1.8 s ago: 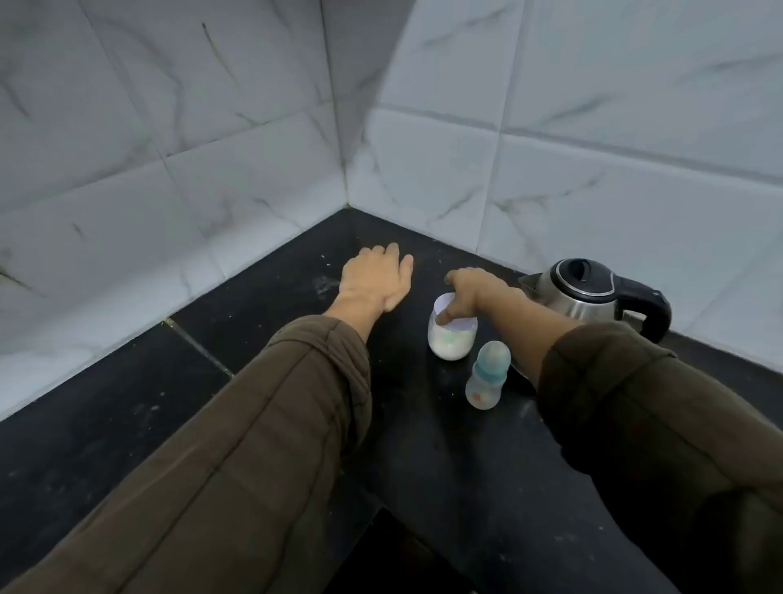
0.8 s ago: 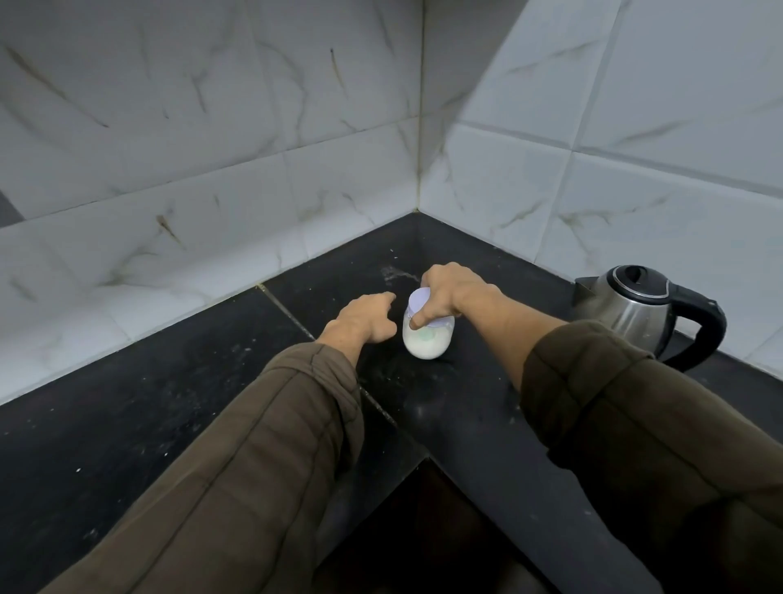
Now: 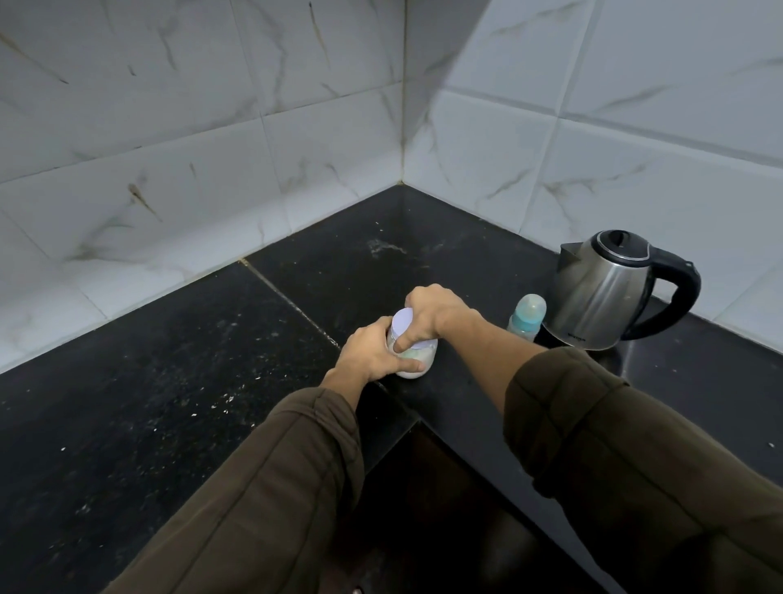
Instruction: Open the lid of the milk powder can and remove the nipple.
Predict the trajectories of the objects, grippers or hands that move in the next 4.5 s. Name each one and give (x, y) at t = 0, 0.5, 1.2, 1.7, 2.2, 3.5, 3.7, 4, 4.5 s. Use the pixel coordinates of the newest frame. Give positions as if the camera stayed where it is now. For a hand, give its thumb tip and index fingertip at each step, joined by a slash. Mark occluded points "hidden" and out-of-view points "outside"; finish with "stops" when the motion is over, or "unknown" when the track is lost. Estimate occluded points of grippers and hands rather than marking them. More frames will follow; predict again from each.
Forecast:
clear milk powder jar: (415, 356) (414, 356) (415, 356) (414, 355) (415, 356) (413, 340) stops
round lavender lid: (407, 323) (406, 325) (409, 325) (408, 325) (408, 325) (374, 307) (374, 311) stops
left hand: (422, 368)/(398, 331) (427, 363)/(404, 331) (429, 364)/(405, 329) (427, 365)/(405, 331) (428, 365)/(406, 332) (424, 362)/(410, 322) (424, 361)/(408, 319) (425, 362)/(409, 325) (426, 361)/(386, 309)
right hand: (398, 351)/(413, 324) (405, 351)/(407, 326) (420, 345)/(409, 316) (423, 347)/(398, 310) (422, 344)/(401, 311) (380, 324)/(388, 301) (384, 325)/(389, 305) (385, 301)/(391, 295) (471, 272)/(478, 265)

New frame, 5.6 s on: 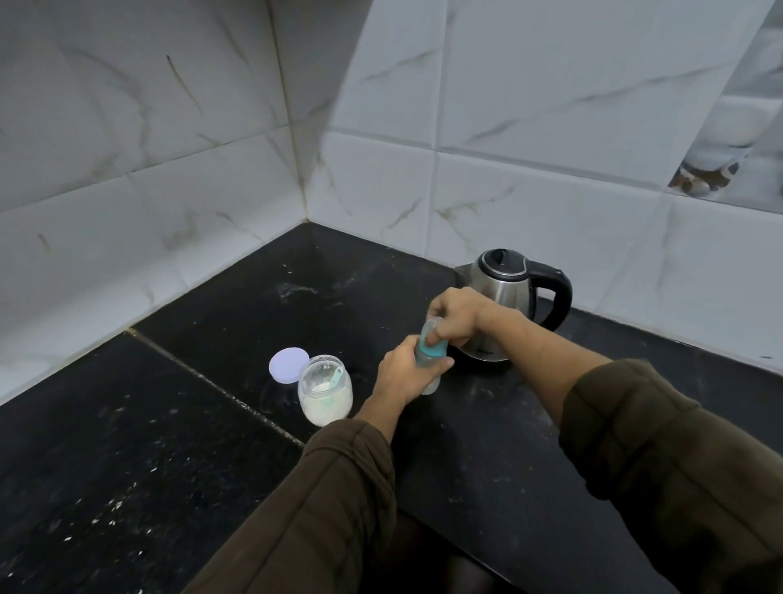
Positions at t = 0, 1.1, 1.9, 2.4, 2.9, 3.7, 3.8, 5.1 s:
clear baby bottle: (428, 375) (419, 369) (434, 372) (433, 367) (422, 365) (416, 363) (414, 365) (409, 370)
clear dome bottle cap: (432, 332) (483, 362) (509, 419) stops
nipple with teal ring: (431, 349) (420, 336) (437, 341) (438, 334) (419, 328) (415, 331) (415, 334) (470, 366)
left hand: (451, 359)/(427, 342) (436, 352)/(419, 338) (453, 361)/(430, 338) (457, 358)/(435, 336) (442, 354)/(422, 339) (435, 359)/(415, 336) (434, 360)/(412, 335) (428, 374)/(404, 355)
right hand: (430, 343)/(431, 332) (492, 368)/(494, 353) (515, 433)/(515, 401) (419, 331)/(443, 324) (411, 342)/(429, 329) (421, 341)/(419, 326) (428, 346)/(406, 325) (480, 375)/(477, 357)

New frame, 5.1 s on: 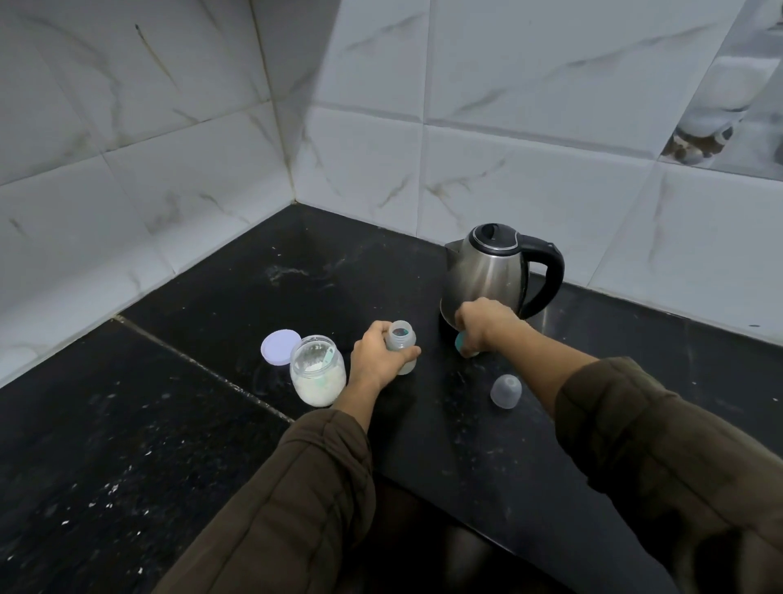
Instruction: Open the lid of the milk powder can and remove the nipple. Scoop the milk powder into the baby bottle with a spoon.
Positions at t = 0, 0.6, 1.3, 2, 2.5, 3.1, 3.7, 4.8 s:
clear milk powder jar: (318, 372) (318, 372) (318, 372) (300, 378) (285, 355) (292, 333) (298, 334) (296, 368)
nipple with teal ring: (461, 342) (476, 365) (483, 365) stops
small pale green scoop: (325, 359) (325, 359) hidden hidden (311, 348) (312, 326) (318, 326) (318, 320)
left hand: (420, 352)/(396, 333) (422, 357)/(396, 337) (327, 283)/(326, 269) (327, 395)/(304, 342) (321, 374)/(298, 339) (327, 354)/(296, 319) (335, 352)/(302, 320) (326, 374)/(291, 350)
right hand: (472, 351)/(469, 333) (480, 379)/(483, 354) (362, 288)/(359, 295) (322, 352)/(328, 350) (321, 333)/(319, 324) (327, 318)/(334, 318) (336, 323)/(342, 328) (337, 317)/(340, 320)

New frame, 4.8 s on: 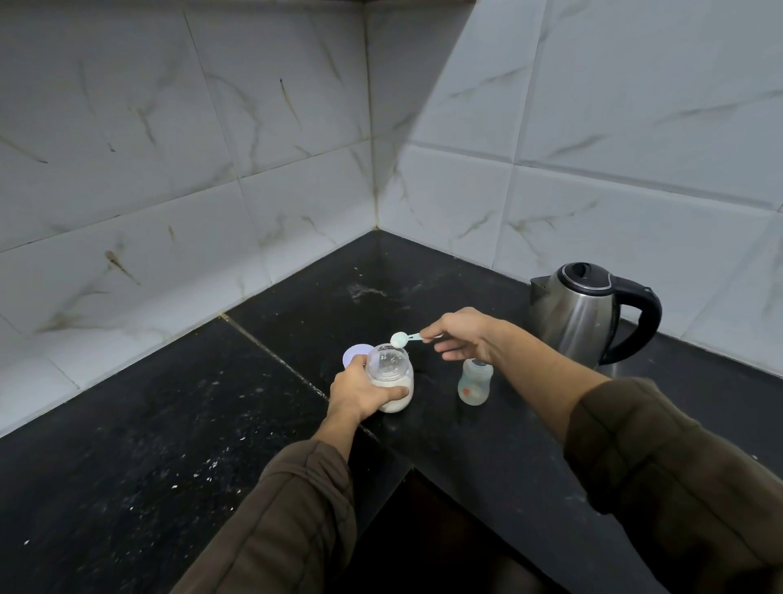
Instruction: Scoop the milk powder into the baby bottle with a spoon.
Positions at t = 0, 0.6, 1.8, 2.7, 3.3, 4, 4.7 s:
clear baby bottle: (475, 382) (475, 382) (481, 361) (479, 351) (478, 382) stops
small pale green scoop: (405, 338) (455, 304) (496, 337) (487, 317) (496, 323) (452, 295) (387, 365)
left hand: (407, 390)/(374, 363) (474, 353)/(414, 295) (501, 363)/(480, 337) (498, 354)/(476, 330) (497, 396)/(476, 366) (419, 301)/(415, 290) (347, 305)/(345, 299)
right hand: (423, 337)/(424, 340) (477, 307)/(477, 310) (511, 338)/(515, 342) (512, 329)/(514, 329) (516, 325)/(516, 331) (465, 299)/(469, 305) (395, 357)/(398, 360)

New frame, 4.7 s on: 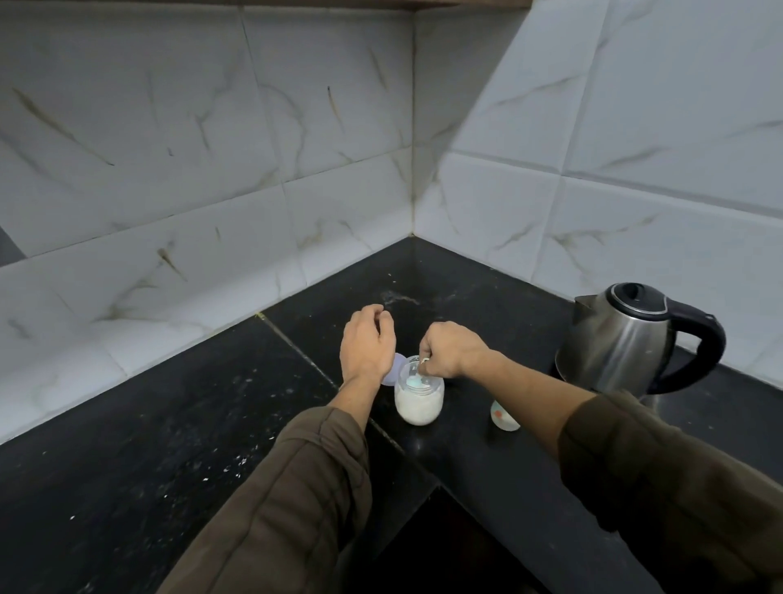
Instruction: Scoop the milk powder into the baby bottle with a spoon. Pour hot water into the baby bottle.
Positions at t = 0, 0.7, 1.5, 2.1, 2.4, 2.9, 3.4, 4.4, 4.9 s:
clear baby bottle: (504, 415) (504, 415) (516, 401) (545, 352) (542, 344) (537, 316) (542, 299) (551, 317) (550, 317)
steel electric kettle with black handle: (621, 342) (621, 342) (625, 347) (634, 350) (627, 346) (635, 294) (663, 292) (666, 313) (661, 308)
left hand: (381, 313)/(379, 307) (494, 306)/(488, 299) (528, 411)/(509, 383) (562, 359)/(544, 334) (561, 349)/(539, 326) (554, 317)/(534, 298) (556, 304)/(540, 283) (561, 327)/(551, 307) (561, 328)/(552, 306)
right hand: (426, 369)/(429, 373) (575, 285)/(575, 280) (653, 304)/(687, 327) (669, 309)/(708, 347) (670, 298)/(708, 342) (652, 231)/(712, 261) (650, 224)/(720, 242) (628, 245)/(694, 250) (617, 243)/(681, 247)

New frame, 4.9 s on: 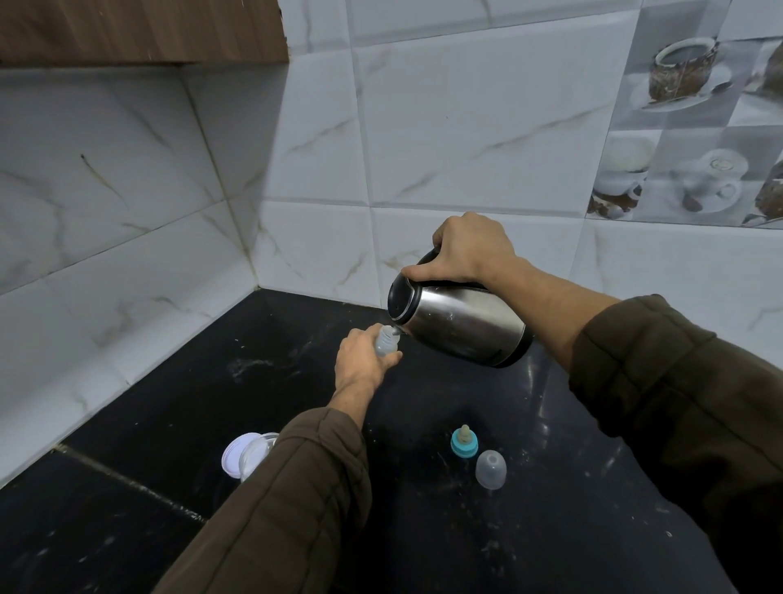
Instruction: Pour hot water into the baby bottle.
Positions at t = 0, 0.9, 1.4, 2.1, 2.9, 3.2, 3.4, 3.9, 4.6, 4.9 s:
clear baby bottle: (385, 347) (392, 347) (392, 348) (394, 347) (398, 346) stops
steel electric kettle with black handle: (458, 318) (464, 316) (465, 318) (466, 318) (470, 317) stops
left hand: (400, 353)/(388, 334) (406, 356)/(394, 334) (406, 357)/(394, 335) (406, 355)/(394, 335) (412, 355)/(400, 335) stops
right hand: (406, 270)/(455, 262) (411, 273)/(459, 262) (411, 275)/(458, 264) (413, 276)/(460, 265) (417, 274)/(465, 261) (417, 274)/(465, 262) (417, 275)/(465, 263) (419, 275)/(467, 263) stops

